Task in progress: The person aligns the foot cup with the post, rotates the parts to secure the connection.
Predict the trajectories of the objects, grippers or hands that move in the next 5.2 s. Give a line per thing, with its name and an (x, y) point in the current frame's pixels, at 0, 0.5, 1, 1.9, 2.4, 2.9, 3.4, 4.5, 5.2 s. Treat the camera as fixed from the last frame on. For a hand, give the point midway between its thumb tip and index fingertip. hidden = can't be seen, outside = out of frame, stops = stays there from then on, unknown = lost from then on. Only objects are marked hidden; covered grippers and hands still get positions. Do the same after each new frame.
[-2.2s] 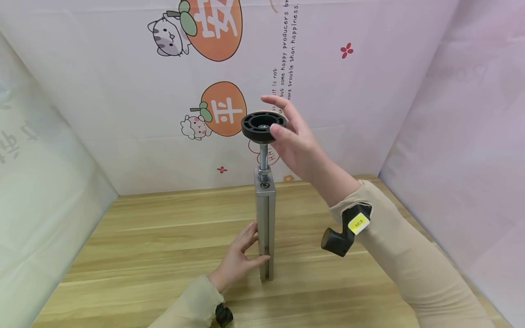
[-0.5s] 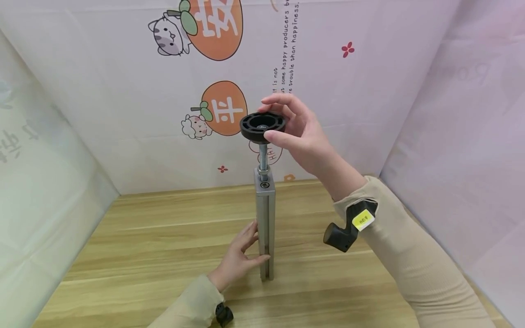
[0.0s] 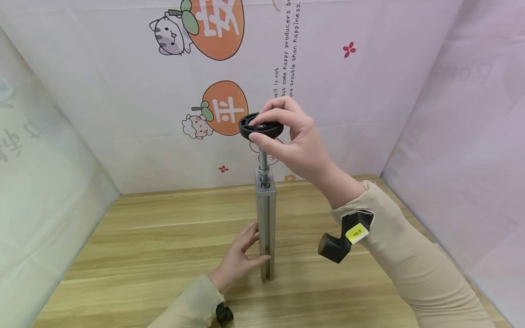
right hand: (259, 133) (250, 133) (268, 113) (271, 115) (270, 117) (269, 119) (266, 122) (266, 117) (275, 111)

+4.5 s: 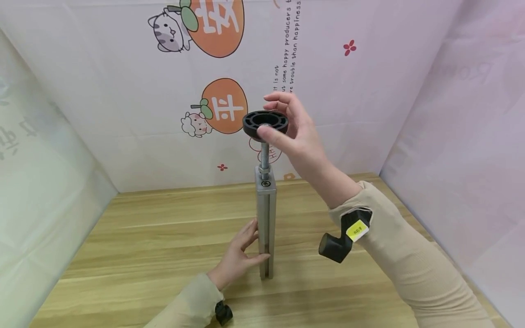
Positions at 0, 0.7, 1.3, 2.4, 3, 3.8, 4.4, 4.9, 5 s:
right hand: (266, 114) (276, 108) (276, 112) (274, 114) (276, 108) (269, 111) stops

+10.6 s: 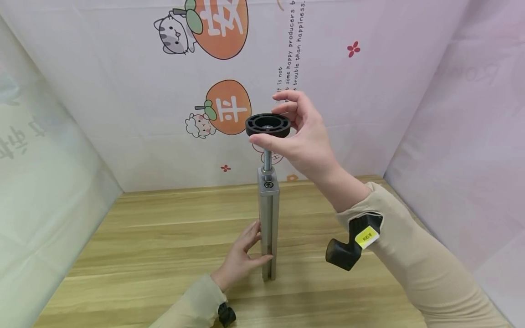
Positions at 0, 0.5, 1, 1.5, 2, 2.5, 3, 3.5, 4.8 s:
right hand: (269, 119) (272, 117) (268, 111) (275, 102) (275, 109) (275, 113) (273, 112) (267, 116) (264, 118)

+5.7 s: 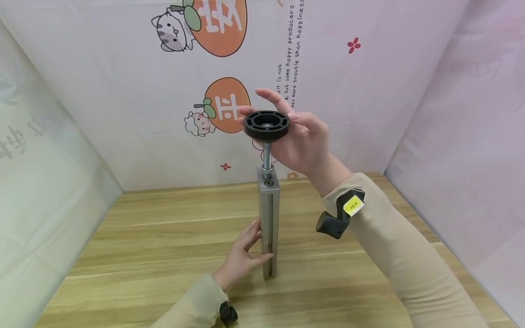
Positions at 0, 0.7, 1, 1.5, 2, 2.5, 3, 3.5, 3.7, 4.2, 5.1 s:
right hand: (276, 106) (276, 109) (276, 113) (272, 123) (264, 130) (261, 128) (255, 127) (270, 112) (273, 106) (268, 105) (271, 113)

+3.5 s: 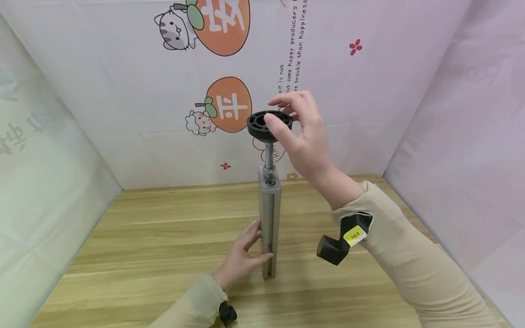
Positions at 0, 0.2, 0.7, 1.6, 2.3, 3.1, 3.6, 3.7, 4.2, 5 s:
right hand: (273, 112) (277, 106) (272, 105) (275, 113) (276, 119) (267, 127) (262, 126) (261, 126) (259, 128) (282, 111)

